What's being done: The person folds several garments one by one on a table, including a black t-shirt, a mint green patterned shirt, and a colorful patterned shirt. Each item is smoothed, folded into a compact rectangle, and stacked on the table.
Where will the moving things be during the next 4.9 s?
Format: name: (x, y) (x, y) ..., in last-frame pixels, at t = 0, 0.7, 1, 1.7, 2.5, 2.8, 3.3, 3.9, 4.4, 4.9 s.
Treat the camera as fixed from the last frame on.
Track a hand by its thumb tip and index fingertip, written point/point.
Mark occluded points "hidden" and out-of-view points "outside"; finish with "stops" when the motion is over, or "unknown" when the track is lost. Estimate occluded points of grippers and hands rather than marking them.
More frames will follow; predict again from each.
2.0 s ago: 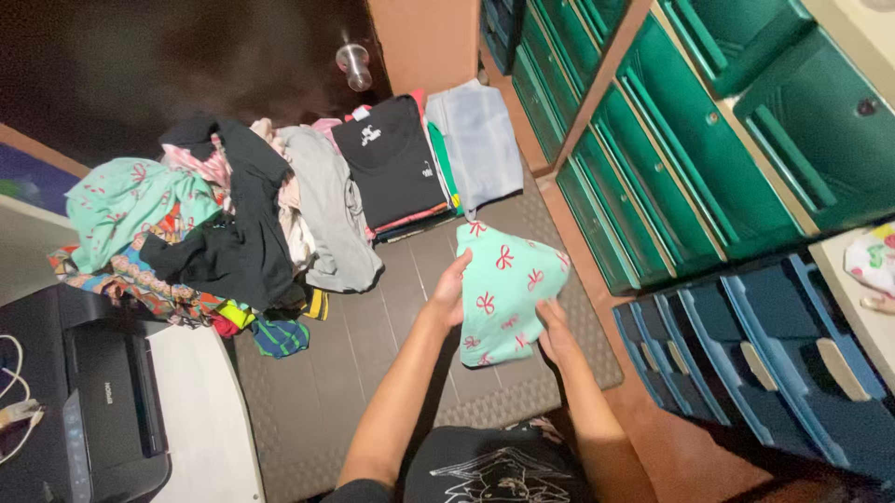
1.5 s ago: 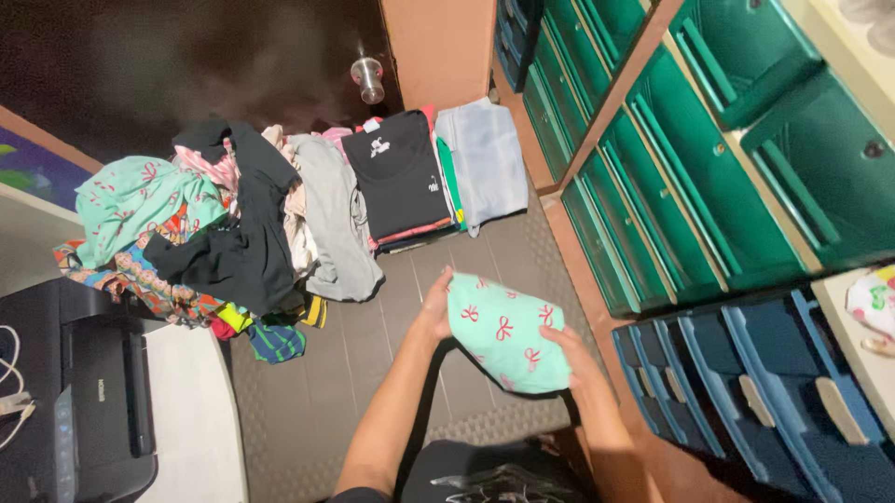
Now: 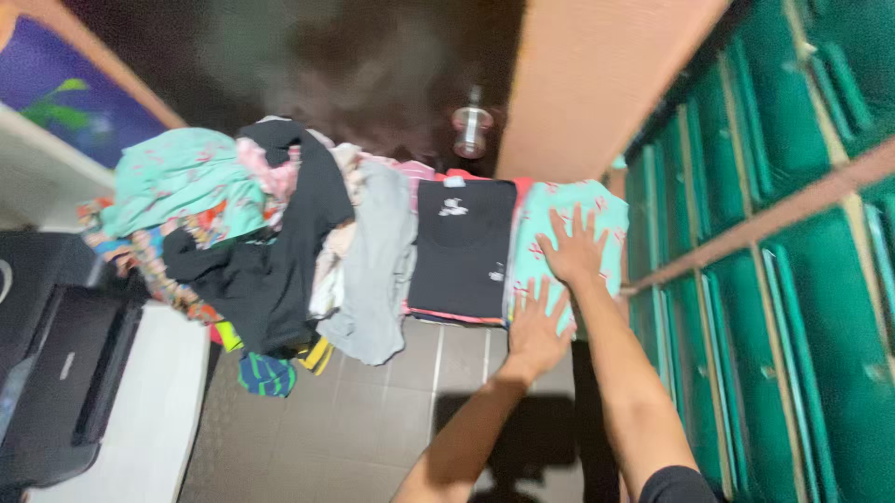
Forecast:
folded mint bow-print garment: (571, 254) (558, 276) (562, 320) stops
mint bow-print strappy top: (182, 182) (182, 182) (182, 182) (100, 61) (417, 483) (438, 470) (450, 465) (455, 475) (466, 482) outside
left hand: (571, 327)/(564, 289) (523, 378)/(525, 362) (277, 251)/(250, 230) outside outside (319, 390)/(333, 396) (403, 394)/(403, 382) (442, 391)/(400, 356) (409, 380)/(427, 376) (380, 482)/(403, 488)
right hand: (537, 238)/(554, 207) (522, 261)/(529, 234) (514, 337)/(524, 309) (265, 339)/(268, 294) (473, 437)/(500, 410) (438, 364)/(453, 336) (467, 412)/(481, 415) (473, 458)/(468, 457) (476, 473)/(516, 460) outside

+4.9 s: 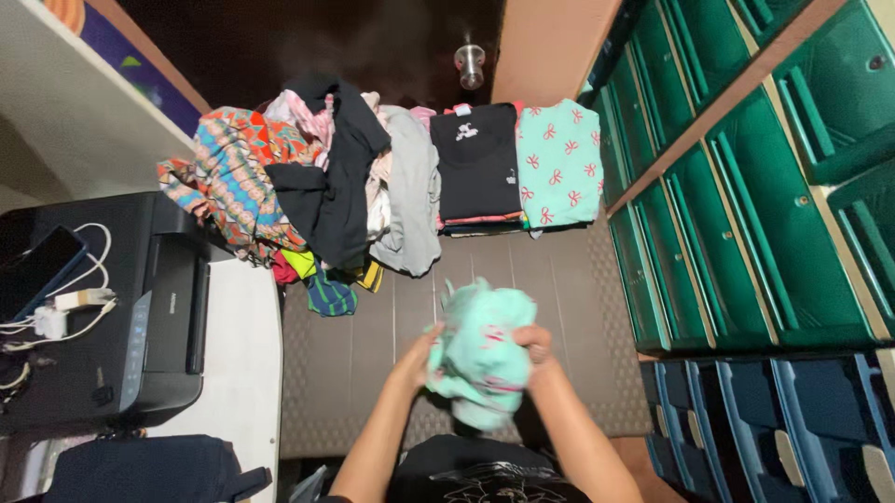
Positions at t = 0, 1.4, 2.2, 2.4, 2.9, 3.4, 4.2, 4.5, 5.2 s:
mint bow-print strappy top: (481, 349) (490, 204) (483, 244) (485, 254) (461, 251) (455, 275) (488, 265) (501, 207) (558, 212)
left hand: (445, 325)/(461, 333) (372, 65)/(387, 69) (413, 199)/(412, 186) (511, 242)/(510, 222) (455, 199)/(485, 229) (439, 290)/(432, 292) (438, 237)/(427, 226) (424, 143)/(424, 122) (445, 156)/(435, 146)
right hand: (514, 334)/(488, 306) (634, 103)/(614, 99) (577, 193)/(563, 182) (534, 177)/(516, 169) (531, 271)/(518, 286) (510, 286)/(503, 273) (575, 259)/(585, 241) (602, 194)/(607, 155) (751, 80)/(759, 55)

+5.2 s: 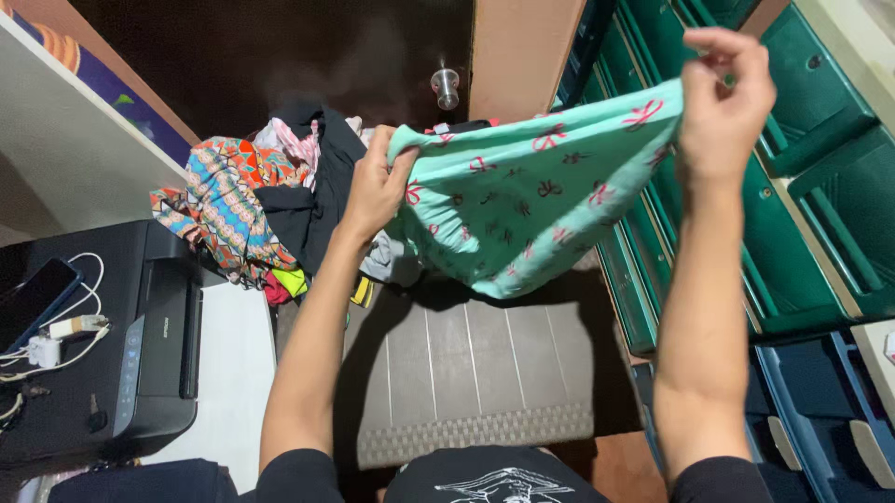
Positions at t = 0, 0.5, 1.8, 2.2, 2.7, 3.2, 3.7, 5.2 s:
mint bow-print strappy top: (524, 196) (532, 164) (483, 295) (488, 308) (484, 309) (471, 300) (458, 281) (472, 227)
left hand: (417, 152)/(408, 143) (419, 105)/(424, 90) (386, 315)/(386, 317) (348, 357)/(345, 357) (344, 368)/(354, 359) (336, 366)/(339, 367) (336, 319)/(357, 320) (366, 218)/(368, 215)
right hand: (690, 63)/(694, 39) outside (588, 368)/(599, 343) (593, 374)/(596, 365) (596, 370)/(586, 363) (592, 315)/(587, 315) (534, 272)/(545, 283) (606, 187)/(602, 182)

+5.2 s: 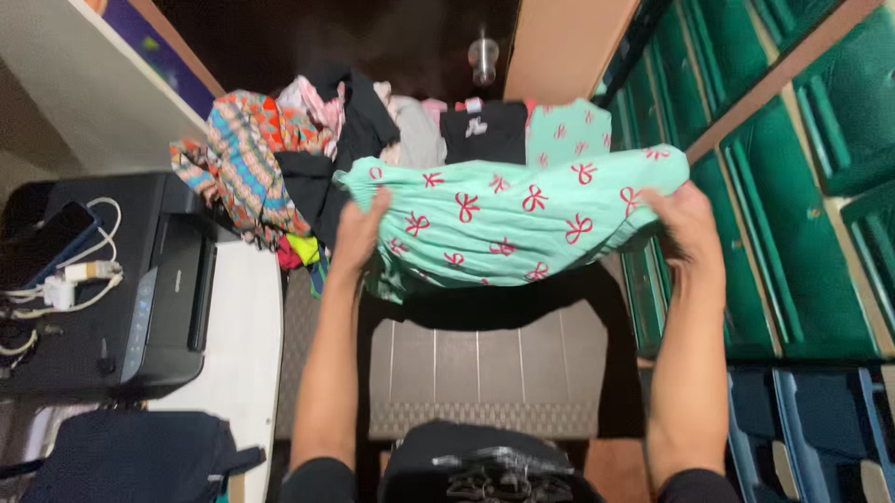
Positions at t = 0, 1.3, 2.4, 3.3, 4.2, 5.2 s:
mint bow-print strappy top: (496, 221) (496, 296) (500, 321) (508, 325) (494, 322) (480, 284)
left hand: (391, 199)/(393, 197) (414, 306)/(412, 316) (441, 308)/(444, 281) (449, 364)/(457, 342) (379, 327)/(377, 303) (350, 321)/(349, 313)
right hand: (639, 195)/(636, 189) (587, 306)/(606, 312) (554, 263)/(540, 247) (580, 360)/(572, 348) (574, 299)/(586, 296) (420, 316)/(417, 288)

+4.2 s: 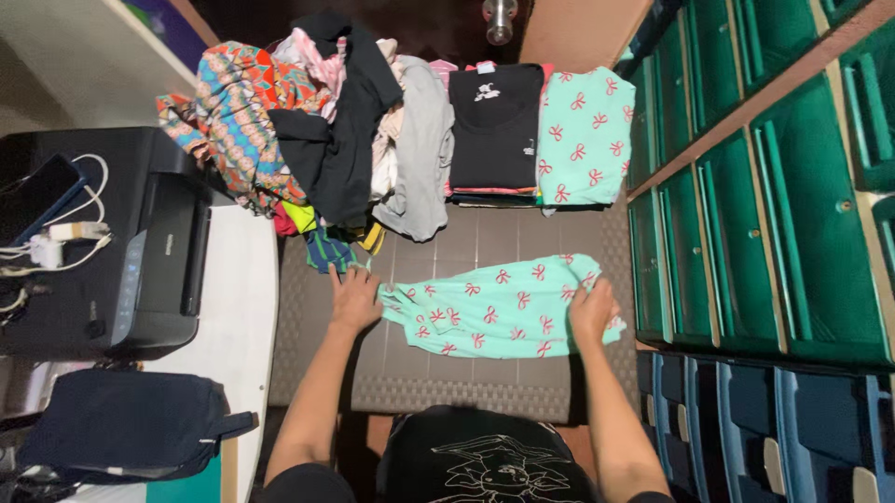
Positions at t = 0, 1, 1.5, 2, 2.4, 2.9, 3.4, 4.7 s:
mint bow-print strappy top: (496, 309) (484, 269) (484, 272) (490, 279) (522, 279) stops
left hand: (377, 308)/(376, 284) (348, 300)/(347, 292) (343, 302)/(332, 266) (345, 287)/(337, 283) (459, 281)/(459, 261) (413, 308)/(409, 284) (413, 273)/(410, 265) (394, 296)/(400, 299)
right hand: (581, 288)/(593, 286) (420, 299)/(418, 271) (434, 299)/(428, 287) (422, 328)/(428, 288) (427, 306)/(450, 279) (493, 286)/(507, 294) (476, 306)/(473, 288) (506, 270)/(513, 259)

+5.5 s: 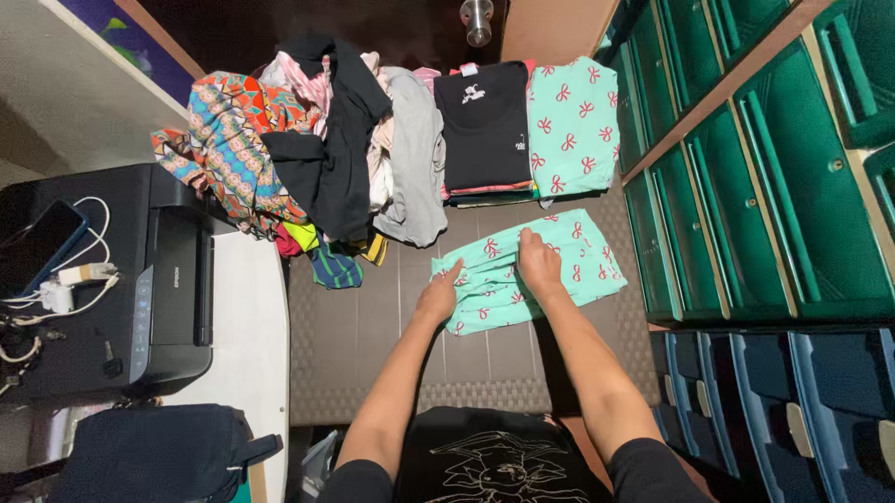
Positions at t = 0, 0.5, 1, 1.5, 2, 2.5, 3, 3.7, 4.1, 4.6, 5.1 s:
mint bow-print strappy top: (523, 272) (526, 267) (523, 271) (526, 274) (523, 274) (526, 270) (528, 271) (529, 270) (526, 275) (547, 259) (553, 255)
left hand: (445, 288)/(461, 259) (459, 298)/(454, 290) (458, 299)/(451, 284) (458, 302)/(456, 287) (456, 305)/(456, 288) (462, 288)/(458, 286) (444, 280)/(444, 275) (482, 294)/(479, 268) (458, 300)/(434, 297) (538, 247)/(538, 248) (551, 279)/(540, 246)
right hand: (522, 248)/(526, 242) (511, 282)/(512, 273) (515, 280)/(514, 267) (507, 273)/(502, 261) (503, 278)/(513, 275) (491, 300)/(492, 286) (471, 291)/(472, 280) (541, 264)/(542, 254) (487, 271)/(488, 251) (533, 250)/(514, 246) (565, 249)/(537, 243)

